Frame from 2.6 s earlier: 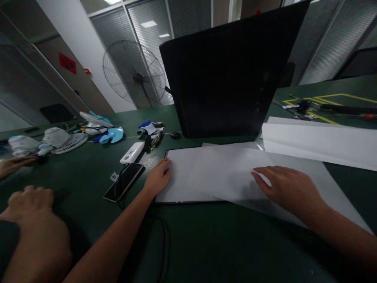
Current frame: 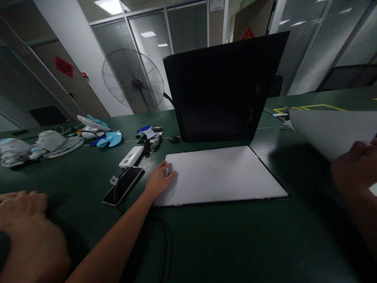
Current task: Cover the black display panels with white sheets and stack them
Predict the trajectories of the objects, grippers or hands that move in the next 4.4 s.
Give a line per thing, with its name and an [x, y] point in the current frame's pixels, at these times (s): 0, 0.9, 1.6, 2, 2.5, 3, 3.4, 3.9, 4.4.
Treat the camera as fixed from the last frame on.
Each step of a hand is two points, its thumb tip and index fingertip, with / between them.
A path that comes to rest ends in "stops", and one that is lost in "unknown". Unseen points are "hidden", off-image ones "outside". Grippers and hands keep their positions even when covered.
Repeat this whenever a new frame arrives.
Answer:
opaque white sheet: [336, 138] [251, 175] [218, 175] stops
translucent white film sheet: [293, 128] [293, 128] [293, 128] [293, 128] [333, 157] [277, 175] [247, 174] [226, 178] [223, 174]
right hand: [349, 145]/[360, 141] [251, 174]/[252, 170] [250, 174]/[248, 162] [277, 162]/[275, 151] [300, 159]/[299, 162] [242, 187]/[239, 185] [245, 179]/[241, 167] [244, 181]/[239, 167] [248, 208]/[231, 179]

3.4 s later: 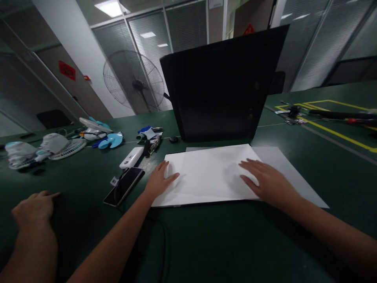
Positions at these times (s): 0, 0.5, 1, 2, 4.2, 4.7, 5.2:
black display panel: [215, 177] [215, 177] [215, 177] [217, 178] hidden [255, 198] [223, 179]
glossy grey-white sheet: hidden hidden hidden hidden hidden [339, 174] [327, 163]
opaque white sheet: [213, 175] [213, 175] [213, 175] [218, 168] [327, 149] stops
translucent white film sheet: [244, 175] [222, 179] [216, 175] [217, 168] [327, 148] stops
left hand: [177, 173]/[169, 163] [176, 175]/[170, 163] [171, 171]/[170, 164] [169, 176]/[170, 165] [173, 174]/[173, 164] [172, 170]/[174, 165] [177, 178]/[176, 167]
right hand: [244, 179]/[241, 167] [243, 181]/[239, 166] [247, 209]/[230, 179] [262, 198]/[248, 193] unknown

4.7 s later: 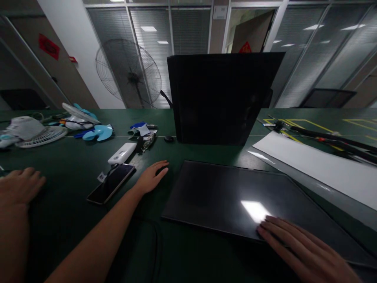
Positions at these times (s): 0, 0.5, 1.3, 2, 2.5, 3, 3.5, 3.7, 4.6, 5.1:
black display panel: [247, 200] [218, 181] stops
glossy grey-white sheet: [318, 182] [306, 173] [318, 167] [235, 177] [222, 180] [218, 181] [218, 181] [218, 181] hidden hidden
translucent white film sheet: hidden hidden hidden hidden hidden hidden [310, 180] [268, 176] [220, 180] [216, 181]
left hand: [168, 170]/[169, 164] [172, 178]/[171, 167] [171, 174]/[171, 167] [174, 179]/[170, 163] [174, 179]/[173, 164] [174, 180]/[173, 167] [173, 177]/[171, 163] [173, 177]/[169, 162] [174, 181]/[170, 164] [173, 180]/[172, 166]
right hand: [274, 256]/[253, 234] [271, 165]/[272, 158] [301, 153]/[300, 152] [224, 209]/[212, 190] [244, 177]/[247, 169] [284, 165]/[290, 161] [273, 166]/[276, 168] [242, 185]/[239, 182] [249, 173]/[247, 171] [293, 164]/[302, 159]

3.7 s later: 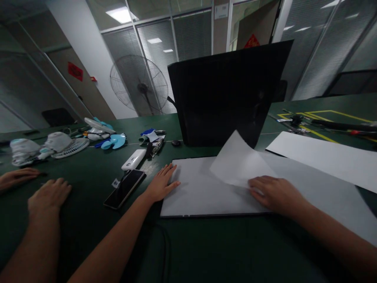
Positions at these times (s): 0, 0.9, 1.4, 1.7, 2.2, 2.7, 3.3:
translucent white film sheet: [283, 179] [229, 184] [225, 185] stops
opaque white sheet: [329, 160] [329, 160] [329, 160] [345, 163] [342, 166] [341, 188] [234, 183]
right hand: [253, 189]/[250, 186] [261, 177]/[259, 174] [316, 163]/[328, 157] [324, 167]/[323, 165] [318, 162]/[323, 165] [284, 171]/[279, 169] [239, 217]/[222, 197]

